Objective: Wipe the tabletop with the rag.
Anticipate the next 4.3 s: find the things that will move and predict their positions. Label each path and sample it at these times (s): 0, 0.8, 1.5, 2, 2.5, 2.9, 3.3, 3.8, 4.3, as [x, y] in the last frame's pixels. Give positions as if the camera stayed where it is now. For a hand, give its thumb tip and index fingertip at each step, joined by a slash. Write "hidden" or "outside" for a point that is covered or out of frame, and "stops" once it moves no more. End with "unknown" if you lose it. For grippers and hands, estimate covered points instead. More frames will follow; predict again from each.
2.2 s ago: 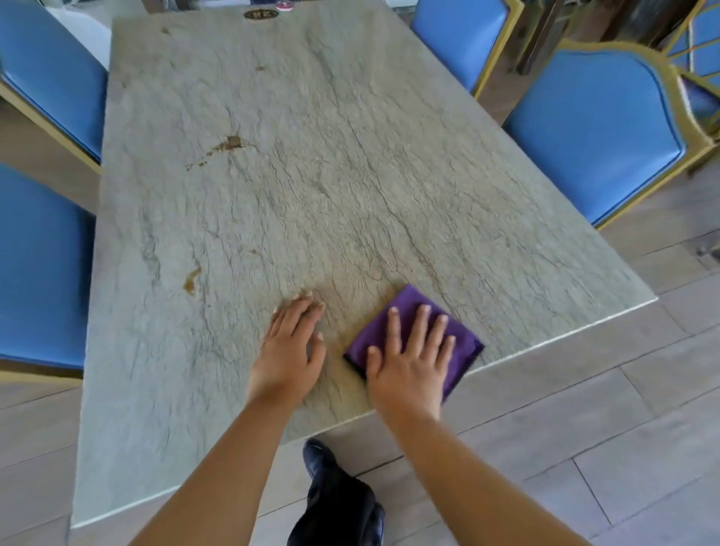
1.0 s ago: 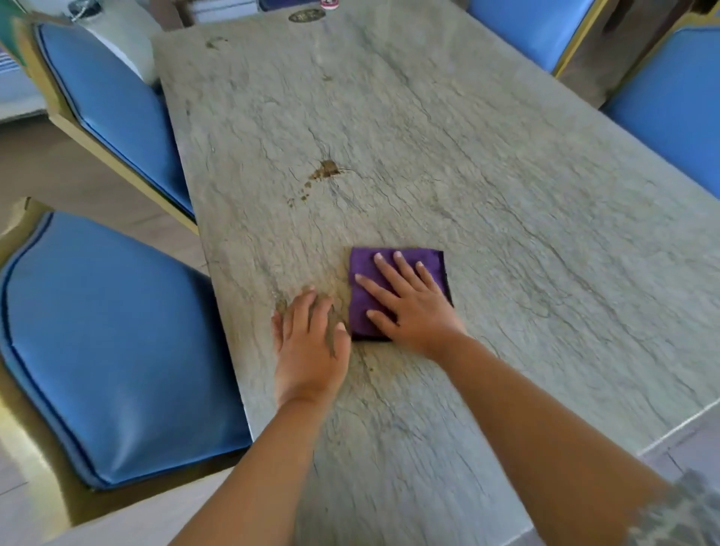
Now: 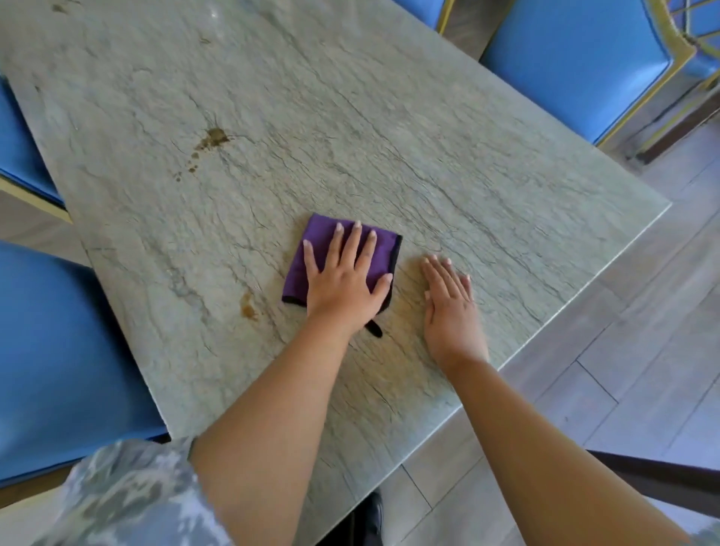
purple rag: [342, 265] [323, 427] [264, 295] [241, 257] [234, 296] [241, 296] [220, 381] [246, 345] [178, 253]
left hand: [386, 274]/[368, 233] [370, 468]/[377, 406] [293, 326]/[314, 283] [279, 277]/[284, 234] [273, 322]/[285, 275] [211, 248]/[216, 229] [212, 246]/[215, 226] [218, 241]/[226, 221] [177, 199]/[195, 162]
right hand: [437, 291]/[430, 257] [404, 332]/[401, 296] [346, 255]/[351, 245] [341, 255]/[354, 238] [338, 322]/[344, 299] [229, 285]/[255, 247] [192, 392]/[205, 344] [215, 347]/[238, 305] [144, 258]/[167, 217]

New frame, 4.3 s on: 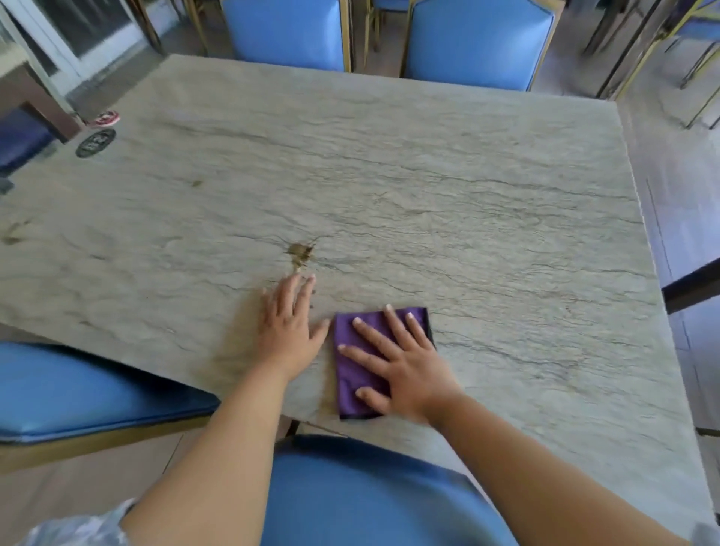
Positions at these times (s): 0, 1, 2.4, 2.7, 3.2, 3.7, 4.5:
purple rag: [385, 361] [292, 299] [299, 228] [273, 195] [257, 261] [285, 291] [288, 288]
left hand: [326, 322]/[309, 283] [258, 259]/[269, 242] [325, 241]/[335, 215] [304, 192]/[308, 172] [282, 281]/[303, 255] [302, 322]/[332, 300] [310, 319]/[339, 297]
right hand: [359, 387]/[346, 341] [257, 308]/[275, 272] [353, 246]/[371, 230] [360, 253]/[376, 224] [360, 297]/[371, 262] [364, 314]/[384, 277] [404, 333]/[420, 300]

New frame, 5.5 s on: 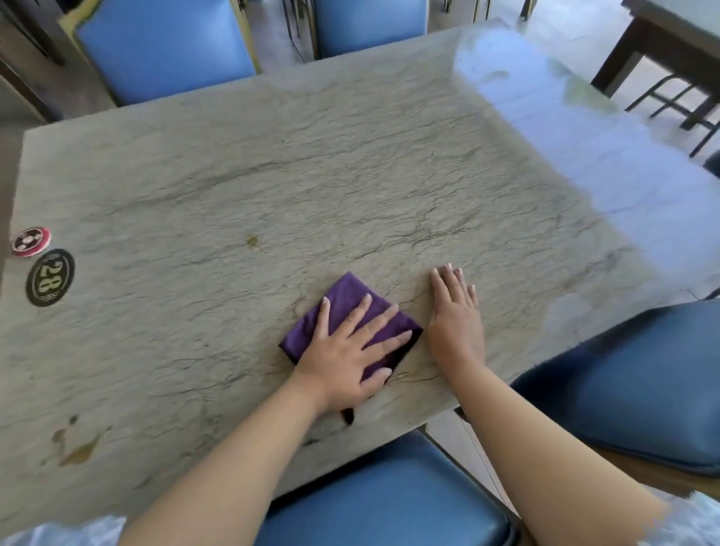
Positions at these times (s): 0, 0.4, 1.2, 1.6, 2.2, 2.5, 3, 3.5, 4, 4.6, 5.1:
purple rag: [350, 338] [341, 279] [353, 221] [339, 263] [253, 266] [175, 242] [131, 244] [156, 295] [177, 346] [270, 358] [295, 409]
left hand: [387, 370]/[407, 331] [386, 285]/[386, 250] [258, 297]/[247, 273] [229, 304]/[234, 284] [133, 309]/[128, 278] [119, 304]/[95, 272] [100, 301]/[82, 269] [106, 305]/[103, 271] [114, 317]/[147, 285] [221, 324]/[238, 288] [223, 321]/[234, 277]
right hand: [444, 302]/[441, 264] [444, 301]/[439, 263] [316, 218]/[337, 190] [308, 274]/[305, 239] [214, 269]/[232, 234] [136, 247]/[142, 217] [97, 261]/[91, 234] [118, 312]/[125, 279] [135, 341]/[162, 302] [237, 351]/[264, 313] [276, 366]/[324, 357]

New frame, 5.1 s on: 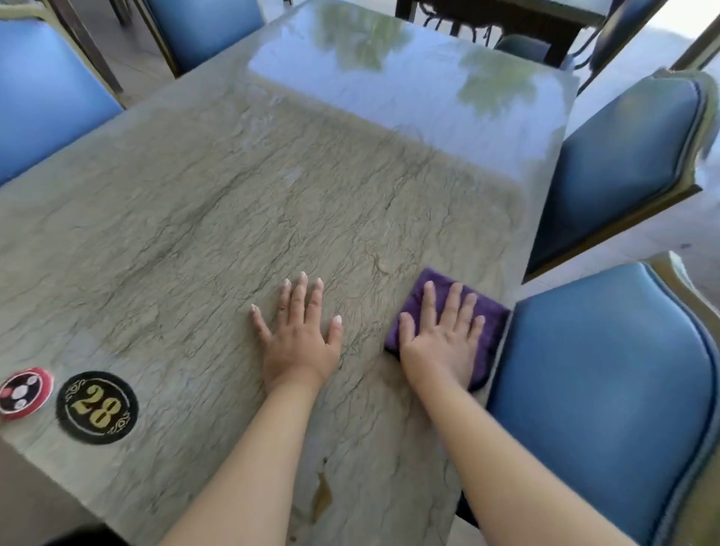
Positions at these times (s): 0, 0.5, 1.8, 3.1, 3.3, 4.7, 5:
purple rag: [448, 330] [437, 311] [258, 397] [241, 461] [344, 497] outside outside
left hand: [335, 314]/[312, 275] [340, 343]/[324, 300] [304, 394]/[299, 347] [288, 428]/[258, 390] [394, 480]/[371, 426] outside/[428, 495] [301, 540]/[279, 481]
right hand: [408, 313]/[435, 283] [397, 303]/[412, 268] [396, 379]/[393, 346] [419, 385]/[397, 360] [421, 383]/[397, 363] [439, 403]/[436, 367] [357, 472]/[340, 435]

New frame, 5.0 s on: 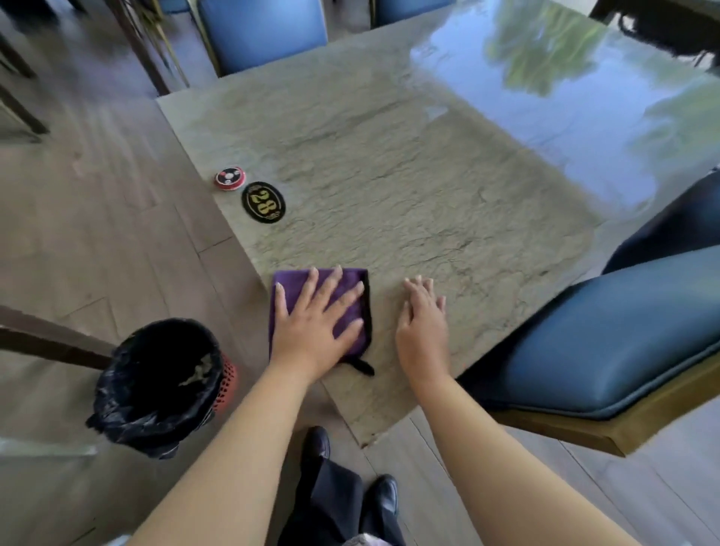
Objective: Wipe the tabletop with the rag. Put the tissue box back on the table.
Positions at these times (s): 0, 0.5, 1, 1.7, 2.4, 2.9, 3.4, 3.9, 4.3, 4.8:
purple rag: [321, 315] [313, 304] [275, 258] [373, 300] [396, 376] [330, 465] [125, 508] outside outside outside
left hand: [357, 319]/[356, 281] [261, 275]/[260, 254] [224, 248]/[224, 242] [310, 311]/[286, 293] [305, 319]/[297, 303] [253, 373]/[262, 346] [114, 437]/[145, 435] outside outside outside
right hand: [409, 305]/[405, 280] [291, 307]/[292, 270] [246, 278]/[249, 237] [353, 315]/[343, 286] [364, 374]/[374, 339] [311, 445]/[301, 413] [179, 409]/[146, 427] outside/[15, 471] outside outside

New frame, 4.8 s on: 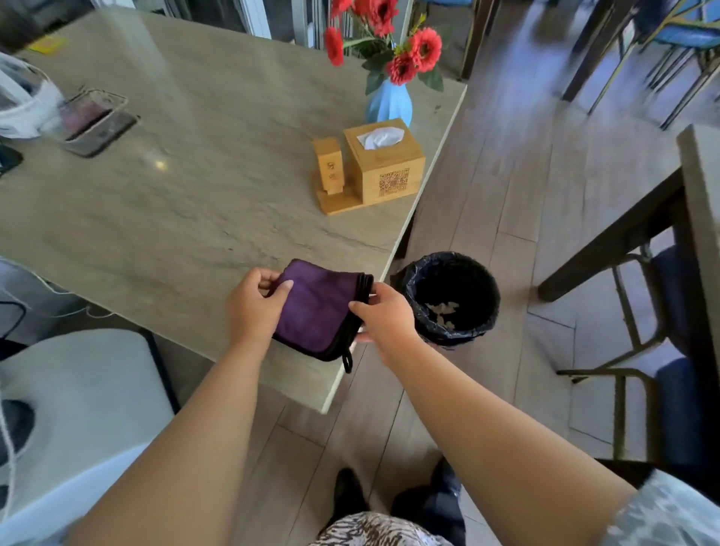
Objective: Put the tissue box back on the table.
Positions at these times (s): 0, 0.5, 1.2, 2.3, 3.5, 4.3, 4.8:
purple rag: [321, 310] [320, 310] [317, 283] [317, 283] hidden hidden hidden
wooden tissue box with side holder: [375, 167] [375, 167] [375, 163] [469, 162] outside outside outside
left hand: [288, 282]/[280, 280] [305, 296]/[306, 296] [367, 168]/[356, 164] [466, 165]/[461, 157] outside outside outside
right hand: [354, 306]/[354, 293] [357, 300]/[375, 292] [392, 176]/[416, 131] [477, 184]/[530, 146] outside outside outside

